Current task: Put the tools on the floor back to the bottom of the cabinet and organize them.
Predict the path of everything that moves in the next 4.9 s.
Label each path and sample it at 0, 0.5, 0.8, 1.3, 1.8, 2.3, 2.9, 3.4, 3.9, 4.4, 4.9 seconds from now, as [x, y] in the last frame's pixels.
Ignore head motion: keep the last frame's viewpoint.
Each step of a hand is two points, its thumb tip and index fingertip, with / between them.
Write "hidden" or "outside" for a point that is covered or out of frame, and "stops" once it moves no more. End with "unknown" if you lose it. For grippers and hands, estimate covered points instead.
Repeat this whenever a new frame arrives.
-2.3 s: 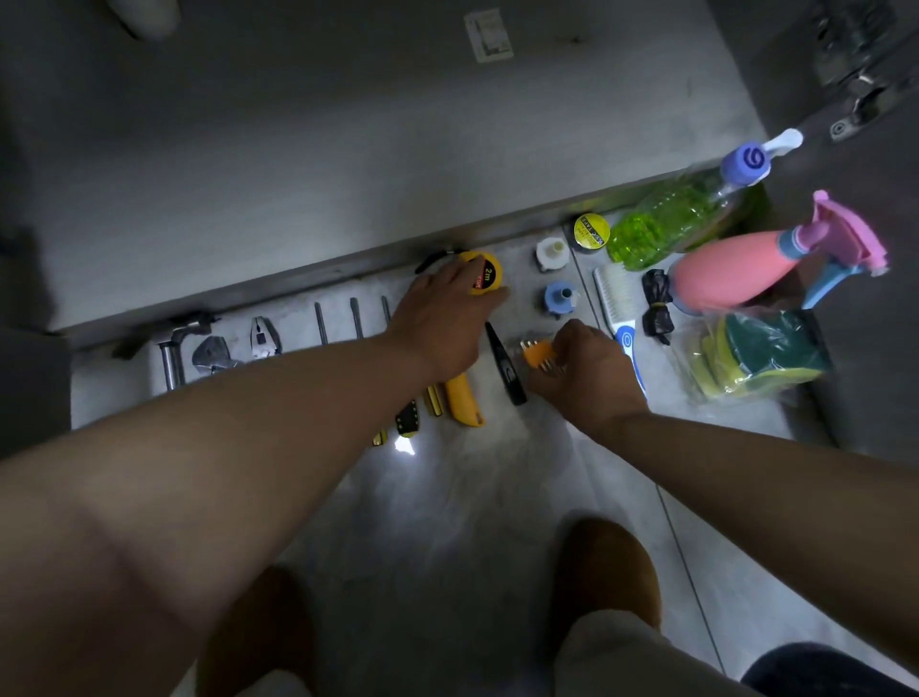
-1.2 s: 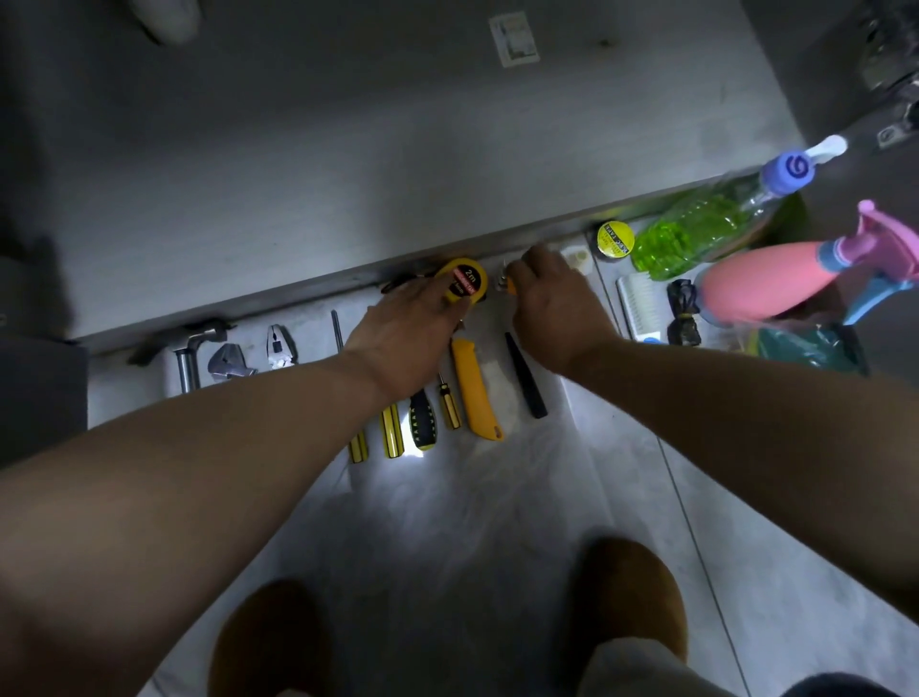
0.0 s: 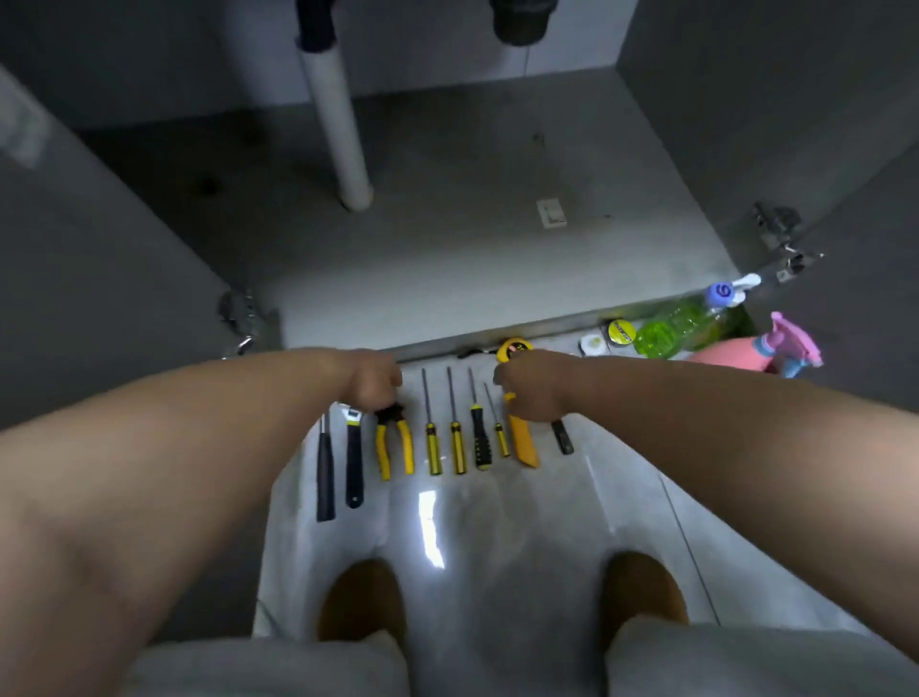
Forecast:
black-handled claw hammer: [324, 457] [324, 457] [321, 436] [353, 449] [460, 380] [413, 322] [302, 272] [302, 276] [296, 273] stops
adjustable wrench: [353, 454] [353, 454] [353, 454] [353, 454] [353, 454] [353, 454] [353, 454] [357, 438] [366, 486] [406, 321] [367, 284]
left hand: [385, 396]/[391, 389] [321, 446]/[319, 421] [325, 462]/[307, 441] [371, 465]/[368, 466] [445, 435]/[435, 418] [415, 367]/[424, 379] [313, 308]/[326, 309] [303, 311]/[321, 314] [314, 329]/[312, 310] [328, 313]/[324, 296] [329, 321]/[326, 278]
right hand: [504, 402]/[500, 382] [406, 436]/[402, 429] [390, 431]/[386, 421] [385, 448]/[397, 472] [437, 372]/[454, 383] [405, 314]/[408, 325] [373, 409]/[365, 416] [357, 472]/[344, 458] [361, 496]/[372, 481] [389, 331]/[396, 329] [368, 287]/[361, 283]

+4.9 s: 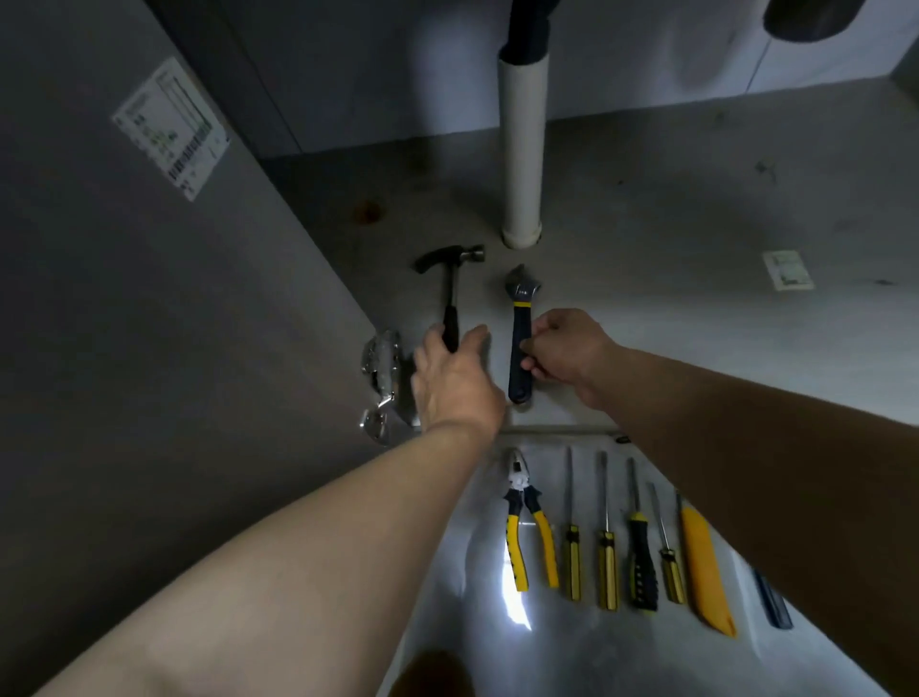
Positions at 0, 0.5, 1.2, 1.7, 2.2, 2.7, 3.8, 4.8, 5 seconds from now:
adjustable wrench: [521, 335] [497, 339] [480, 334] [474, 329] [472, 324] stops
yellow-handled pliers: [526, 513] [526, 513] [526, 513] [526, 513] [526, 513] [522, 505] [519, 333] [518, 323] [518, 323]
screwdriver with yellow striped handle: [572, 527] [572, 527] [572, 527] [572, 527] [572, 527] [570, 524] [593, 347] [562, 306] [562, 304]
left hand: [480, 381]/[484, 328] [440, 392]/[445, 339] [433, 419]/[430, 337] [444, 404]/[426, 335] [510, 525]/[546, 481] [546, 577]/[538, 524] [541, 390]/[540, 341] [470, 381]/[485, 357] [458, 369]/[478, 353]
right hand: [532, 346]/[525, 341] [494, 389]/[504, 337] [480, 394]/[476, 337] [472, 390]/[469, 332] [603, 507]/[600, 508] [572, 559]/[582, 556] [591, 379]/[611, 391] [545, 386]/[522, 338] [551, 384]/[527, 346]

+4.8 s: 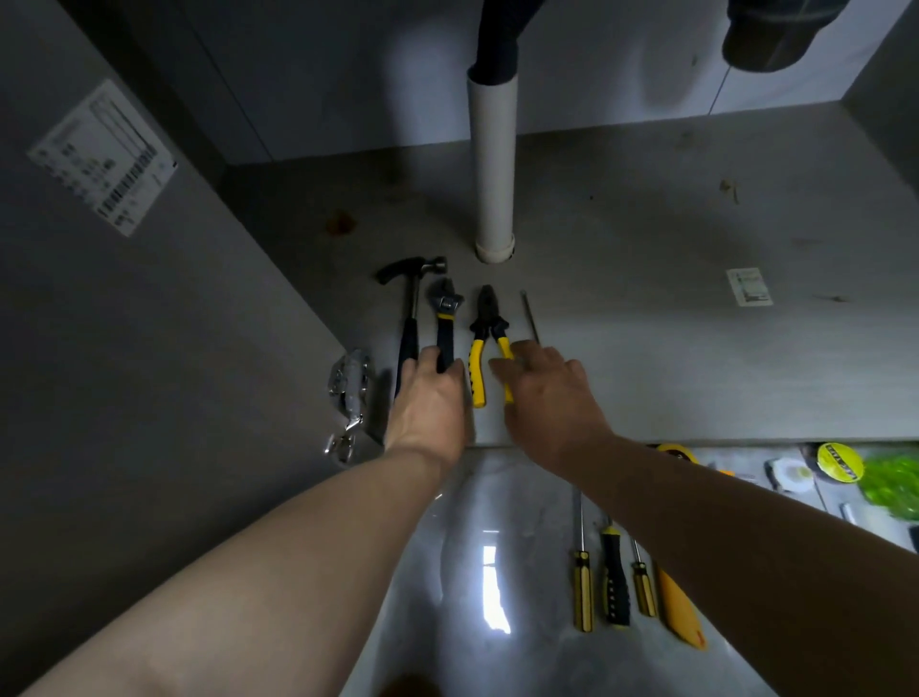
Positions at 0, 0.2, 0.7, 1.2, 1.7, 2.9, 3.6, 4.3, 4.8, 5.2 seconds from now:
yellow-handled pliers: [490, 341] [490, 341] [485, 336] [482, 334] [472, 334] stops
screwdriver with yellow striped handle: [533, 325] [532, 323] [532, 323] [528, 344] [521, 338] [512, 336] stops
screwdriver with yellow striped handle: [582, 556] [582, 556] [582, 556] [582, 556] [582, 556] [585, 558] [600, 467] [566, 340] [566, 327] [553, 341]
screwdriver with black dotted grip: [613, 558] [613, 558] [613, 558] [613, 558] [613, 558] [616, 555] [646, 490] [620, 342] [611, 346] [611, 346]
left hand: [442, 399]/[457, 374] [430, 387]/[451, 369] [457, 394]/[467, 339] [499, 389]/[509, 353] [487, 392]/[493, 349] [596, 600]/[573, 603] [598, 534]/[589, 516] [562, 372]/[550, 377] [513, 393]/[526, 351] [512, 385]/[518, 346]
right hand: [517, 404]/[494, 355] [523, 401]/[499, 362] [516, 398]/[515, 345] [526, 386]/[550, 374] [517, 376]/[539, 365] [602, 581]/[629, 589] [619, 518]/[632, 525] [600, 366]/[631, 356] [582, 391]/[571, 356] [554, 392]/[549, 348]

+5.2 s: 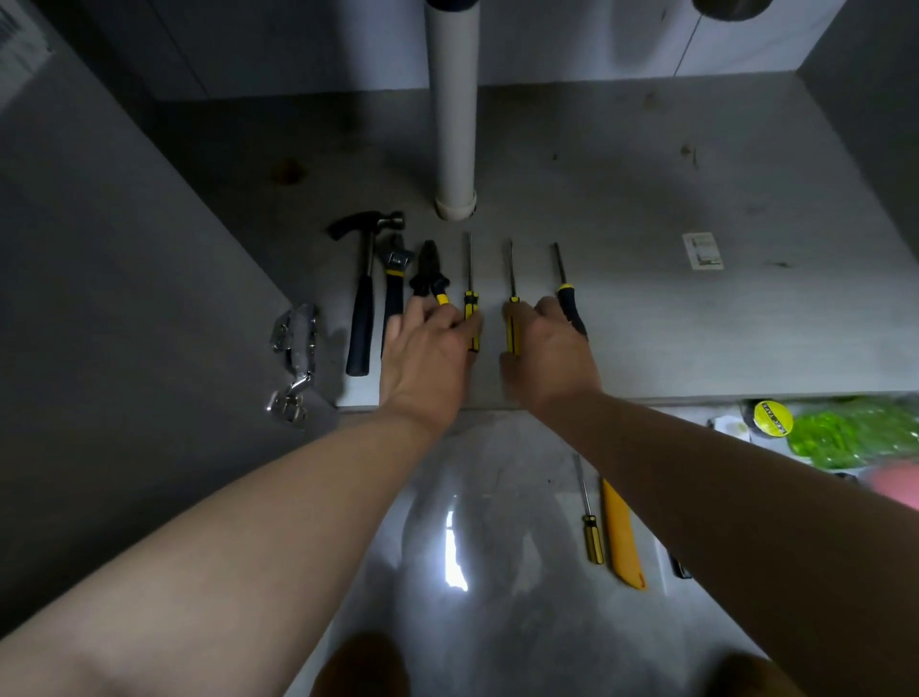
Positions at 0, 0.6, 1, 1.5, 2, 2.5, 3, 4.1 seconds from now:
screwdriver with yellow striped handle: [513, 299] [498, 295] stops
screwdriver with black dotted grip: [567, 300] [567, 300] [567, 300] [560, 275] [547, 300] [523, 297] [521, 300] [572, 289]
yellow utility knife: [622, 532] [622, 532] [622, 532] [622, 532] [622, 532] [622, 532] [622, 532] [616, 485]
left hand: [471, 345]/[478, 306] [461, 353]/[466, 315] [461, 350]/[463, 312] [478, 354]/[471, 304] [482, 345]/[496, 325] [507, 338]/[497, 312] [501, 345]/[493, 311] [555, 445]/[555, 429]
right hand: [514, 352]/[509, 308] [502, 346]/[493, 309] [496, 347]/[493, 318] [530, 336]/[536, 300] [535, 341]/[547, 294] [517, 341]/[524, 287] [515, 346]/[530, 289] [592, 521]/[596, 517]

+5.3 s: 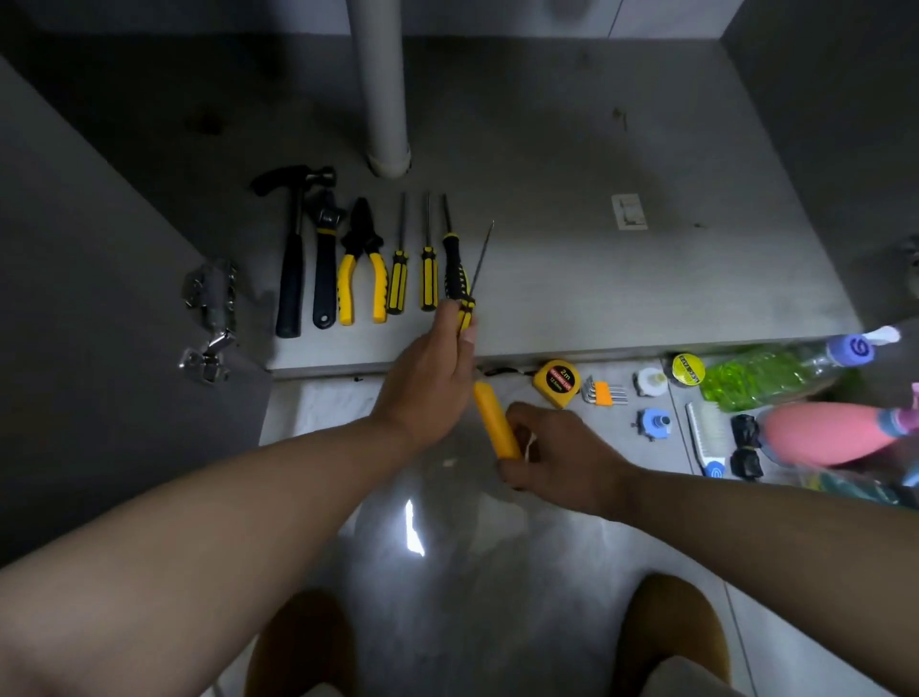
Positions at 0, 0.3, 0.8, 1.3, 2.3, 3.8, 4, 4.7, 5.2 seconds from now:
yellow tape measure: [557, 381] [557, 381] [557, 381] [557, 381] [557, 381] [557, 381] [572, 375] [557, 403] [472, 190]
hex key set in orange holder: [603, 392] [603, 392] [603, 392] [603, 392] [603, 392] [603, 392] [602, 390] [599, 407] [543, 215]
small yellow screwdriver: [474, 285] [490, 225] [508, 218] [499, 263] [477, 263] stops
yellow utility knife: [497, 424] [553, 281] [544, 236] [547, 247] [548, 264] [514, 261] stops
left hand: [475, 324]/[475, 320] [489, 249]/[470, 211] [504, 242]/[484, 238] [433, 352]/[452, 334] [466, 329]/[472, 304] [547, 436]/[582, 408] [550, 419]/[595, 368] [554, 426]/[579, 373] [478, 214]/[473, 166]
right hand: [495, 463]/[514, 451] [541, 313]/[567, 312] [513, 241]/[511, 269] [492, 273]/[508, 284] [542, 307]/[547, 262] [620, 430]/[612, 409] [620, 424]/[611, 394] [595, 435]/[601, 403] [543, 214]/[550, 208]

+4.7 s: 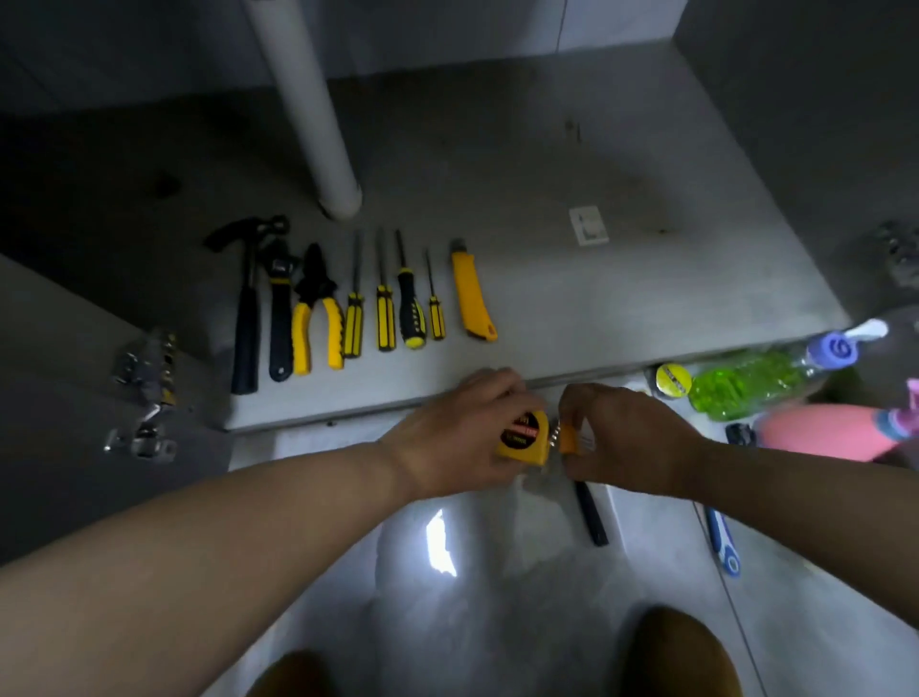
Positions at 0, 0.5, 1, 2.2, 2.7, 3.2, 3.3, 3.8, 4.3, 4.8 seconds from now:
yellow tape measure: [523, 435] [420, 222] [438, 205] stops
hex key set in orange holder: [567, 437] [497, 239] [502, 224] [504, 217] stops
black pointed tester pen: [590, 510] [590, 510] [590, 510] [590, 510] [588, 495] [535, 304] [514, 284] [497, 288] [508, 291] [508, 291]
small blue plastic fitting: hidden [640, 441] [640, 441] [640, 441] [640, 441] [640, 441] [640, 441] [640, 441] [641, 436] [538, 476]
left hand: [521, 462]/[543, 402] [427, 246]/[416, 199] [429, 223]/[436, 190] [525, 388]/[552, 370] [516, 533]/[537, 493] [460, 399]/[480, 361] [456, 399]/[472, 362] [464, 401]/[470, 368] [469, 409]/[472, 364] [580, 509]/[566, 461]
right hand: [563, 468]/[570, 431] [494, 239]/[501, 232] [513, 263]/[514, 218] [610, 415]/[609, 416] [585, 519]/[600, 510] [535, 343]/[556, 345] [514, 315]/[533, 315] [514, 298]/[537, 306] [640, 444]/[643, 427] [550, 465]/[554, 467]

